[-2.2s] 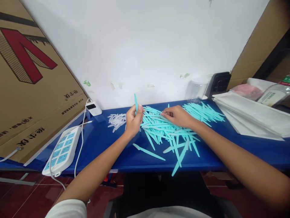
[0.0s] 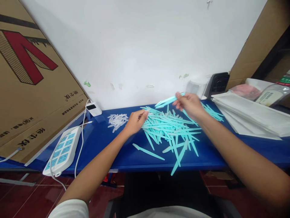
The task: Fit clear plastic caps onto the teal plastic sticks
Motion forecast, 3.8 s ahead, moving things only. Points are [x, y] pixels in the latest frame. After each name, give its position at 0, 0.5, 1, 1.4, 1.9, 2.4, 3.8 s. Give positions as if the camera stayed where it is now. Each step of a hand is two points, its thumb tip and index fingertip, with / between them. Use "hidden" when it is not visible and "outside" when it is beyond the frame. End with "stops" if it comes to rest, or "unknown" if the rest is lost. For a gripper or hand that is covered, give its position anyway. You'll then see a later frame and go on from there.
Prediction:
teal plastic stick: [166, 102] [196, 100] hidden hidden hidden hidden hidden
teal plastic stick: [133, 128] [133, 128] [133, 128] [133, 128] [135, 113] [123, 116] [147, 120]
left hand: [147, 111]/[145, 120] [129, 110]/[125, 113] [124, 114]/[119, 118] [135, 123]/[131, 119] [136, 117]/[134, 119] [123, 126]/[121, 122] [154, 123]/[151, 122]
right hand: [177, 92]/[178, 101] [196, 98]/[199, 100] [187, 108]/[192, 108] [171, 116]/[176, 116] [171, 113]/[173, 114] [170, 114]/[173, 116] [159, 120]/[164, 121]

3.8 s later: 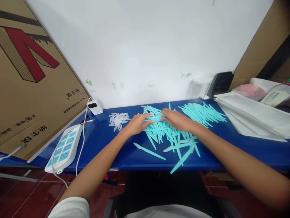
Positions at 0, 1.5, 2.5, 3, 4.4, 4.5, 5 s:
teal plastic stick: [149, 119] [140, 109] [141, 110] hidden [124, 112] [123, 112] [147, 116]
bunch of teal plastic sticks: [157, 117] [163, 107] [156, 114] [156, 113] [201, 101] [200, 99] hidden
left hand: [155, 122]/[152, 121] [147, 110]/[147, 116] [148, 109]/[147, 117] unknown
right hand: [160, 119]/[166, 121] [170, 103]/[172, 108] [162, 111]/[164, 116] [161, 110]/[167, 117] [203, 102]/[209, 105] [204, 98]/[208, 103] [165, 114]/[172, 121]

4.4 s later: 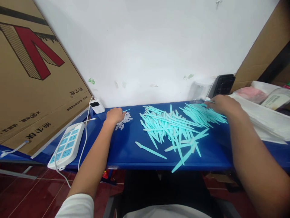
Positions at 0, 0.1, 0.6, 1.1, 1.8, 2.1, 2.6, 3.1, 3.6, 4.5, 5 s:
teal plastic stick: [126, 111] [125, 111] [149, 115] [125, 107] [150, 115] [153, 119] [127, 109] [150, 125] [149, 134] [151, 119] [151, 121]
teal plastic stick: [151, 151] [151, 151] [151, 151] [151, 151] [151, 151] [151, 151] [151, 151] [151, 151] [152, 148] [156, 122] [153, 125]
teal plastic stick: hidden hidden [162, 116] [195, 101] hidden hidden hidden hidden hidden hidden hidden
teal plastic stick: hidden hidden hidden hidden [164, 113] [159, 119] [197, 101] hidden hidden hidden hidden
left hand: [125, 113]/[121, 114] [125, 112]/[120, 114] [155, 115]/[153, 119] [127, 108]/[124, 110] [156, 116]/[153, 115] [159, 121]/[156, 121] [125, 112]/[121, 112] [154, 145]/[153, 136] [151, 149]/[148, 146] [157, 126]/[153, 123] [157, 131]/[152, 127]
right hand: [204, 103]/[210, 106] [205, 100]/[209, 104] [167, 114]/[174, 121] [195, 103]/[200, 107] [168, 114]/[169, 113] [160, 121]/[160, 119] [199, 103]/[200, 102] [173, 112]/[174, 114] [172, 112]/[174, 114] [166, 128]/[170, 124] [164, 131]/[173, 129]

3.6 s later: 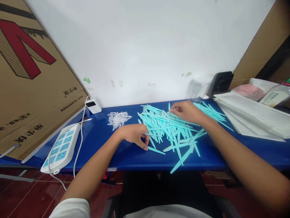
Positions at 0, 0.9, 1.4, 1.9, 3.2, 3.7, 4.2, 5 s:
teal plastic stick: [147, 134] [149, 118] [149, 121] [137, 102] [131, 98] [122, 107] [136, 115] [151, 113]
teal plastic stick: [150, 148] [154, 121] [151, 124] [134, 105] [127, 101] [121, 108] [134, 118] [150, 118]
bunch of teal plastic sticks: hidden hidden [158, 124] [156, 110] [166, 108] [199, 104] hidden hidden
left hand: [149, 150]/[146, 147] [155, 126]/[151, 123] [155, 131]/[150, 127] [145, 106]/[144, 109] [134, 101]/[132, 107] [127, 110]/[120, 112] [139, 126]/[136, 124] [154, 123]/[155, 124]
right hand: [170, 111]/[172, 113] [164, 128]/[168, 124] [163, 131]/[171, 128] [165, 117]/[173, 118] [172, 111]/[176, 116] [197, 104]/[202, 105] [172, 125]/[175, 121] [169, 105]/[167, 108]

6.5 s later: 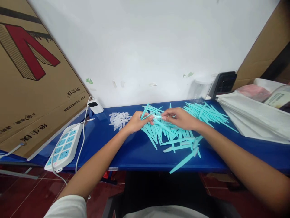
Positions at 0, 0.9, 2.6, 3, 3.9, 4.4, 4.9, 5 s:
teal plastic stick: [152, 114] [152, 111] [128, 108] [142, 109] [145, 114] [146, 114] [158, 116] [158, 116]
teal plastic stick: [145, 112] [144, 111] [125, 108] [139, 111] hidden hidden [152, 118] [152, 118]
bunch of teal plastic sticks: [159, 117] [158, 122] [199, 106] hidden hidden hidden hidden hidden
bunch of teal plastic sticks: hidden hidden hidden hidden [180, 121] [187, 103] [165, 103] [165, 103]
left hand: [155, 116]/[153, 124] [156, 114]/[153, 122] [130, 108]/[123, 113] [144, 110]/[141, 116] [148, 114]/[144, 120] [150, 114]/[146, 120] [165, 123]/[160, 127] [164, 122]/[160, 126]
right hand: [162, 118]/[162, 121] [158, 130]/[167, 133] [200, 108]/[207, 110] [185, 126]/[186, 121] [183, 120]/[189, 120] [187, 95]/[192, 101] [165, 106]/[167, 107] [165, 105]/[166, 108]

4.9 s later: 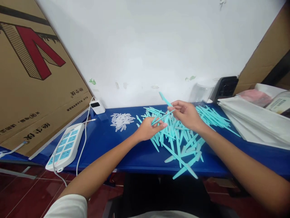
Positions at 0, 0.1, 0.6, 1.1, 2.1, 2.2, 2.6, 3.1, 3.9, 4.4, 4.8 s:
teal plastic stick: [161, 118] [160, 118] [151, 111] [147, 107] [148, 105] [130, 96] [131, 109] [136, 105] [149, 117] hidden hidden
teal plastic stick: [155, 120] [155, 120] [147, 113] [143, 110] [143, 109] [127, 101] [128, 110] [133, 107] hidden hidden hidden
bunch of teal plastic sticks: [169, 105] [169, 105] [161, 119] [157, 117] [159, 117] [161, 113] [194, 105] hidden hidden hidden hidden
teal plastic stick: hidden hidden hidden hidden hidden hidden hidden hidden [179, 112] [185, 107] [186, 105]
teal plastic stick: [185, 168] [185, 168] [185, 168] [185, 168] [185, 168] [185, 168] [185, 168] [185, 168] [185, 168] [187, 166] [186, 154]
left hand: [168, 125]/[162, 128] [167, 124]/[162, 128] [162, 117]/[158, 123] [151, 109]/[149, 119] [147, 106]/[142, 117] [134, 100]/[132, 111] [131, 111]/[125, 115] [139, 107]/[134, 113] [153, 117]/[147, 123] [193, 190]/[184, 159] [177, 138]/[169, 139]
right hand: [169, 108]/[170, 109] [168, 107]/[169, 110] [160, 116]/[160, 117] [159, 119]/[163, 122] [161, 120]/[165, 125] [167, 116]/[169, 121] [197, 107]/[200, 111] [192, 109]/[194, 110] [181, 115]/[183, 117] [181, 112]/[189, 116] [181, 110]/[187, 113]

